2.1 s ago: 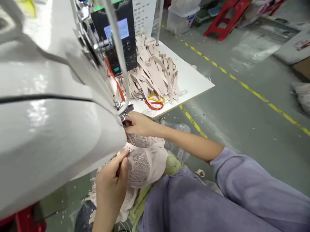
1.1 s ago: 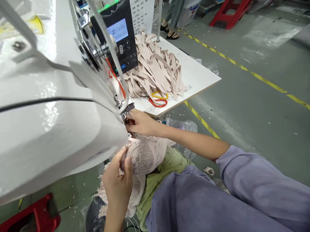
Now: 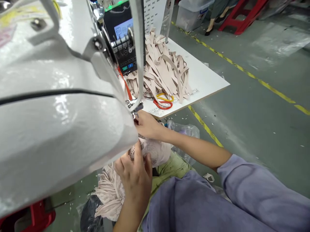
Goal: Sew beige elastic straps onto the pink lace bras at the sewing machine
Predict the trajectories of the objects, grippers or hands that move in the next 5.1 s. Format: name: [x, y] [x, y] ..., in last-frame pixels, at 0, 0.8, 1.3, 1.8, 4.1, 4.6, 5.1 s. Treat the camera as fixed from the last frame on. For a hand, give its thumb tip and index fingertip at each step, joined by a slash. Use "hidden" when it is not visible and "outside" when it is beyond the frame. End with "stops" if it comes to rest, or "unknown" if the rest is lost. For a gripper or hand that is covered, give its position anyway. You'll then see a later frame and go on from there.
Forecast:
pink lace bra: [154, 151] [152, 150] [148, 153] [150, 153] [201, 147] [183, 142] [190, 148]
left hand: [146, 155]/[138, 141] [132, 154]/[120, 144] [119, 155]/[117, 147] [122, 156]/[118, 149] unknown
right hand: [131, 125]/[131, 124] [134, 124]/[133, 121] [141, 134]/[142, 130] [141, 140]/[142, 132] [182, 190]/[181, 185] [157, 162]/[154, 158] [165, 193]/[158, 182]

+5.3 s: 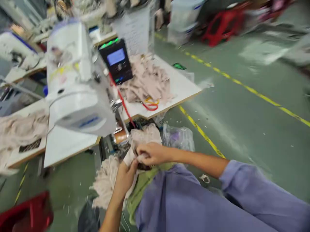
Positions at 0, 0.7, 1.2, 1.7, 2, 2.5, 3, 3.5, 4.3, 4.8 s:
pink lace bra: [143, 140] [130, 148] [130, 150] [131, 146] [133, 144] [135, 141] [134, 140] [122, 155] [117, 142] [117, 141]
left hand: [140, 161]/[139, 156] [131, 158]/[132, 153] [132, 161]/[134, 160] [131, 156]/[133, 158] [134, 156]/[136, 152] [135, 153]/[136, 156] [134, 149]/[133, 151] [96, 174]/[106, 148] [124, 152]/[121, 138] [123, 149]/[121, 138]
right hand: [142, 160]/[139, 157] [133, 155]/[132, 156] [135, 160]/[136, 162] [138, 152]/[135, 151] [141, 152]/[139, 151] [138, 152]/[137, 152] [136, 150]/[136, 152] [125, 147]/[122, 149] [122, 133]/[121, 134] [125, 132]/[122, 134]

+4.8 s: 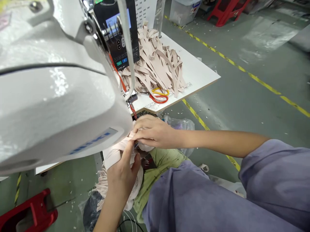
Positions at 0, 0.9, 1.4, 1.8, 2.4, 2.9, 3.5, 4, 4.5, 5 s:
pink lace bra: [126, 147] [144, 144] [149, 138] [144, 140] [142, 140] [145, 146] [146, 143] [152, 135] [154, 136] [156, 140]
red and yellow scissors: [157, 95] [157, 95] [157, 95] [157, 95] [157, 95] [157, 95] [157, 95] [157, 95] [158, 97] [207, 111]
left hand: [134, 155]/[131, 141] [136, 151]/[126, 137] [137, 150]/[127, 135] [140, 149]/[127, 135] [137, 151]/[124, 138] [169, 171]/[149, 152] [141, 155]/[144, 162] [138, 152]/[142, 161] [142, 153]/[142, 162] [142, 157]/[141, 159]

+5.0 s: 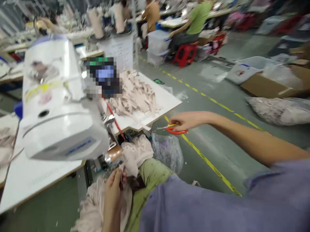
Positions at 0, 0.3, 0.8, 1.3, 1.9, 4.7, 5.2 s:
pink lace bra: [136, 154] [131, 158] [129, 157] [129, 159] [128, 159] [121, 154] [129, 150]
red and yellow scissors: [173, 128] [155, 168] [148, 169] [149, 168] [142, 172] [138, 116] [138, 116]
left hand: [124, 169]/[125, 173] [121, 169]/[123, 175] [118, 169]/[121, 175] [117, 173]/[119, 181] [116, 173]/[119, 180] [120, 169]/[113, 156] [123, 169]/[115, 155]
right hand: [176, 136]/[175, 134] [157, 173]/[151, 164] [147, 174]/[142, 165] [146, 173]/[142, 167] [139, 177]/[133, 171] [127, 147]/[125, 149] unknown

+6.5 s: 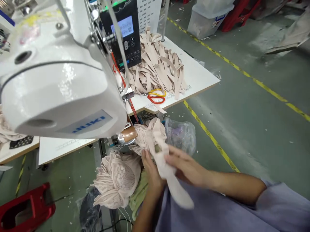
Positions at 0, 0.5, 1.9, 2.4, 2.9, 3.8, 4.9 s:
pink lace bra: [156, 145] [159, 132] hidden hidden [172, 147] [139, 149] [140, 144]
beige elastic strap: hidden hidden [189, 65] [181, 111] [160, 143] hidden hidden
left hand: [166, 169]/[149, 154] [143, 152]/[139, 143] unknown

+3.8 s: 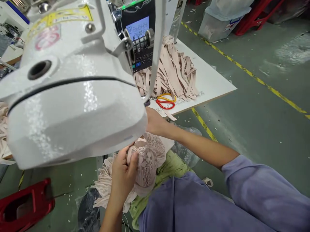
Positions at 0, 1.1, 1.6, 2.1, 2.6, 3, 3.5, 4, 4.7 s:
pink lace bra: [148, 160] [150, 154] [151, 153] [155, 153] [152, 155] [153, 155] [147, 154] [146, 151] [146, 156]
beige elastic strap: hidden hidden [144, 137] [135, 138] [134, 139] [135, 139] [141, 136] [141, 135] [134, 133]
left hand: [134, 153]/[132, 142] [137, 148]/[140, 143] [137, 147]/[139, 142] [136, 152]/[138, 146] [137, 152]/[140, 147] [138, 153]/[140, 146] [131, 149]/[133, 143] [130, 146]/[130, 140] [122, 149]/[119, 144]

